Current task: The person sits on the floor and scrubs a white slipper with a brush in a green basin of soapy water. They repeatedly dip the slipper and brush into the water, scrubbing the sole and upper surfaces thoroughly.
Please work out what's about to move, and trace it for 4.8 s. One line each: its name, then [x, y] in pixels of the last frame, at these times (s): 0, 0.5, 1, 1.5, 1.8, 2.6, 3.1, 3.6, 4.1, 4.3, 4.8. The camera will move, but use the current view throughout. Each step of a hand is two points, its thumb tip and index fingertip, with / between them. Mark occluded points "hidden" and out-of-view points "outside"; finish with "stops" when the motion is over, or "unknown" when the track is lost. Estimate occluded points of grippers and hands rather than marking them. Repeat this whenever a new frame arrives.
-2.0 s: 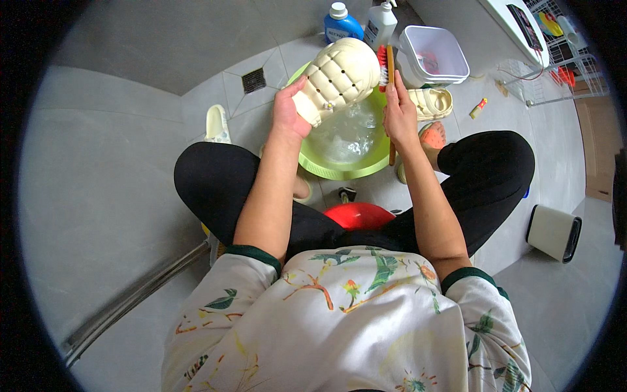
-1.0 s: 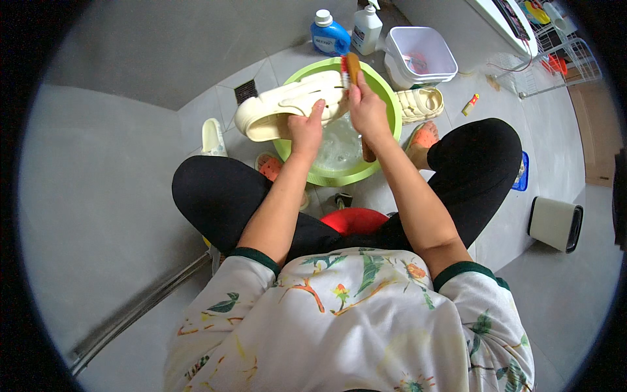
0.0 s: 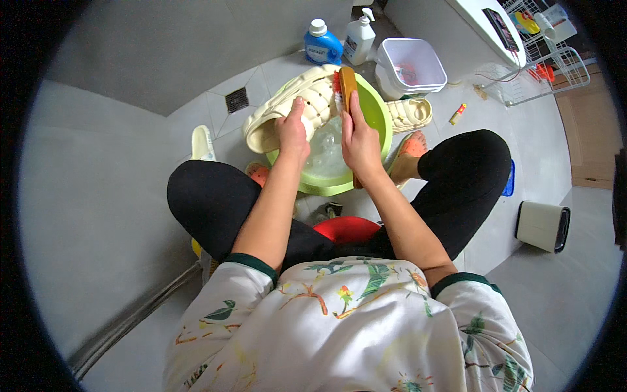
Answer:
cream clog slipper: [293, 107] [297, 114] [297, 115] [304, 113] [323, 106] [291, 116] [289, 119] [302, 101] [310, 97] [306, 100] [317, 113]
wooden scrub brush with red and white bristles: [351, 118] [358, 114] [354, 122] [365, 110] [389, 114] [342, 140] [351, 115] [355, 142] [344, 141] [353, 137] [358, 110]
left hand: [301, 98]/[302, 96] [300, 104]/[304, 101] [298, 105]/[304, 102] [303, 103]/[307, 98] [297, 100]/[306, 93] [306, 103]/[306, 100] [314, 104]/[313, 102] [276, 99]/[290, 94] [296, 100]/[302, 95] [295, 100]/[303, 97] [318, 104]/[320, 102]
right hand: [345, 116]/[355, 92] [350, 106]/[360, 88] [345, 121]/[353, 99] [356, 102]/[366, 82] [390, 99]/[396, 88] [330, 139]/[335, 113] [340, 109]/[348, 91] [350, 132]/[358, 125] [343, 147]/[339, 132] [352, 127]/[358, 117] [349, 105]/[353, 87]

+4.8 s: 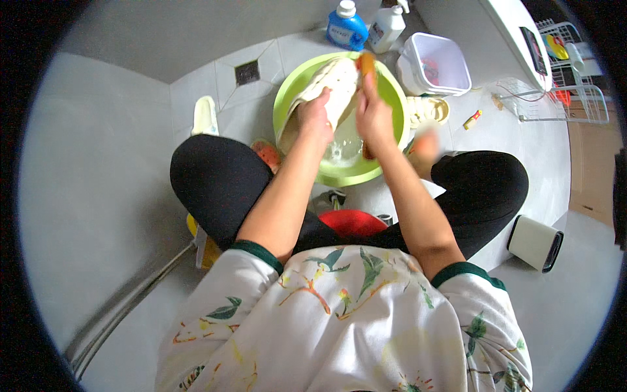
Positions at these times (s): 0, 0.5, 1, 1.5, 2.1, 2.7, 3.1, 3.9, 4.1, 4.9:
cream clog slipper: [323, 96] [332, 97] [338, 107] [335, 98] [350, 90] [337, 74] [310, 89] [318, 97] [317, 99] [350, 85]
wooden scrub brush with red and white bristles: [368, 100] [356, 130] [382, 103] [368, 127] [414, 103] [410, 102] [373, 116] [383, 106] [379, 123] [401, 116]
left hand: [326, 87]/[328, 85] [323, 91]/[328, 86] [339, 93]/[344, 86] [327, 91]/[333, 82] [329, 85]/[336, 75] [332, 81]/[330, 66] [349, 92]/[344, 82] [346, 98]/[342, 92] [348, 99]/[344, 91] [342, 95]/[340, 75]
right hand: [360, 94]/[367, 75] [347, 135]/[352, 108] [374, 96]/[382, 73] [359, 128]/[367, 101] [414, 90]/[421, 77] [409, 96]/[418, 80] [369, 113]/[381, 85] [376, 95]/[389, 76] [371, 115]/[385, 91] [406, 103]/[410, 93]

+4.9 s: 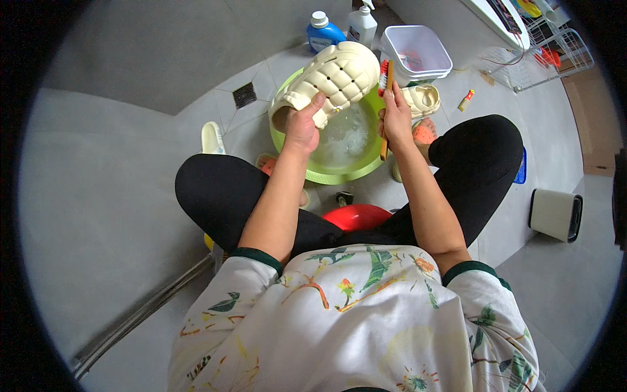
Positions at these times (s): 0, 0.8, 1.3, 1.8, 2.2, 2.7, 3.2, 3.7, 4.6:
cream clog slipper: [328, 84] [328, 98] [335, 109] [336, 106] [337, 106] [331, 112] [328, 113] [320, 109] [308, 119]
wooden scrub brush with red and white bristles: [387, 106] [371, 117] [376, 142] [367, 91] [364, 94] [362, 96] [323, 120] [341, 116] [356, 111]
left hand: [322, 93]/[319, 78] [329, 101]/[340, 93] [370, 129]/[364, 112] [322, 100]/[304, 80] [338, 116]/[321, 75] [328, 110]/[313, 88] [307, 105]/[295, 99] [318, 112]/[302, 101] [299, 117]/[282, 102]
right hand: [387, 92]/[392, 83] [362, 94]/[363, 96] [355, 95]/[362, 88] [342, 113]/[366, 70] [344, 121]/[360, 71] [340, 116]/[363, 74] [316, 123]/[319, 103] [335, 109]/[340, 93] [348, 101]/[355, 97]

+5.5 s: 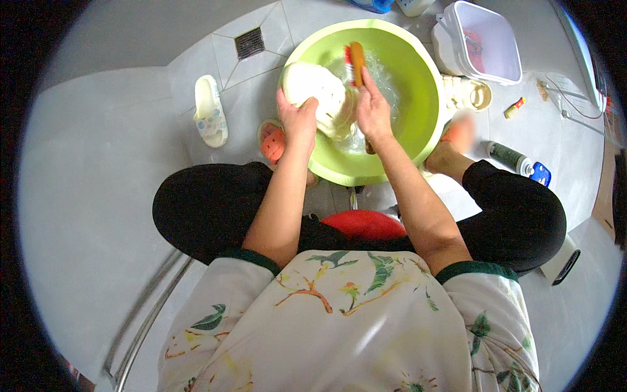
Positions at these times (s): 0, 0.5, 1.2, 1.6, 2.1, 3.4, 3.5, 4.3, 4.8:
cream clog slipper: [321, 98] [333, 91] [322, 91] [349, 98] [342, 102] [355, 91] [354, 92] [360, 101] [352, 96]
wooden scrub brush with red and white bristles: [363, 92] [373, 120] [391, 116] [375, 88] [371, 129] [416, 116] [412, 119] [423, 107] [419, 111]
left hand: [315, 98]/[293, 80] [318, 98]/[291, 87] [319, 96]/[292, 75] [347, 94]/[329, 71] [343, 96]/[323, 73] [320, 94]/[314, 58] [320, 95]/[315, 58] [344, 116]/[324, 74] [343, 107]/[313, 77]
right hand: [362, 87]/[365, 71] [368, 114]/[380, 95] [388, 103]/[395, 91] [361, 89]/[367, 61] [360, 128]/[368, 98] [416, 97]/[426, 86] [410, 98]/[423, 86] [399, 107]/[440, 74] [407, 107]/[434, 81]

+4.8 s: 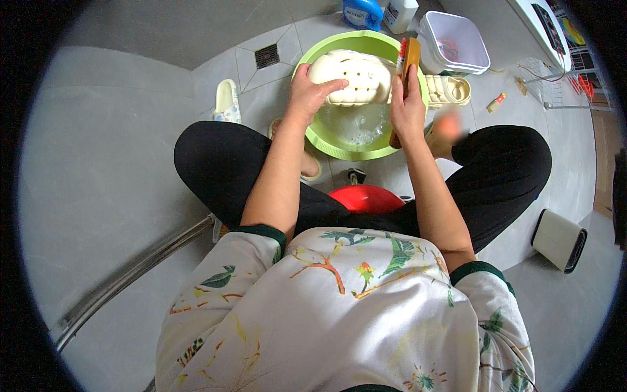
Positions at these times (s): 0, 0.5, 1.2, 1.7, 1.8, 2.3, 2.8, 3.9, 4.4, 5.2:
cream clog slipper: [353, 78] [352, 83] [366, 86] [363, 88] [366, 84] [374, 83] [377, 87] [377, 87] [376, 86] [372, 90]
wooden scrub brush with red and white bristles: [405, 88] [360, 117] [416, 81] [409, 99] [408, 98] [410, 97] [410, 90] [410, 90] [410, 90] [408, 96]
left hand: [346, 84]/[323, 67] [337, 85]/[317, 76] [355, 89]/[331, 72] [358, 88]/[341, 61] [356, 86]/[338, 54] [366, 82]/[341, 50] [367, 80]/[343, 55] [368, 81]/[341, 59] [369, 92]/[341, 59] [365, 97]/[342, 56]
right hand: [395, 85]/[413, 64] [351, 115]/[354, 92] [401, 67]/[414, 64] [391, 79]/[397, 78] [390, 79]/[397, 75] [388, 83]/[405, 74] [386, 81]/[402, 74] [385, 83]/[398, 74] [386, 82]/[400, 74] [391, 82]/[399, 76]

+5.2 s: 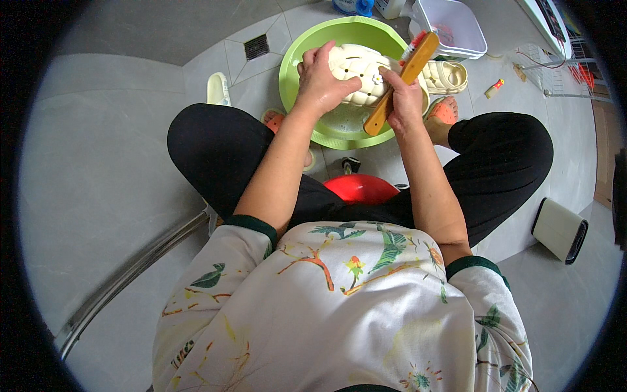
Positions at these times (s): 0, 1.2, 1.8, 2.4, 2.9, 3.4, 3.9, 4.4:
cream clog slipper: [364, 76] [357, 78] [351, 89] [358, 82] [358, 79] [356, 79] [355, 79] [339, 87]
wooden scrub brush with red and white bristles: [402, 81] [404, 82] [392, 89] [390, 80] [395, 79] [393, 80] [396, 79] [379, 88]
left hand: [357, 84]/[332, 43] [352, 87]/[325, 42] [339, 80]/[319, 55] [344, 80]/[320, 60] [344, 81]/[324, 56] [345, 80]/[324, 57] [339, 82]/[325, 58] [337, 95]/[319, 75]
right hand: [384, 68]/[392, 61] [388, 66]/[382, 65] [377, 72]/[368, 74] [373, 72]/[379, 66] [375, 70]/[382, 64] [375, 70]/[381, 65] [380, 69]/[383, 64] [376, 78]/[378, 82]

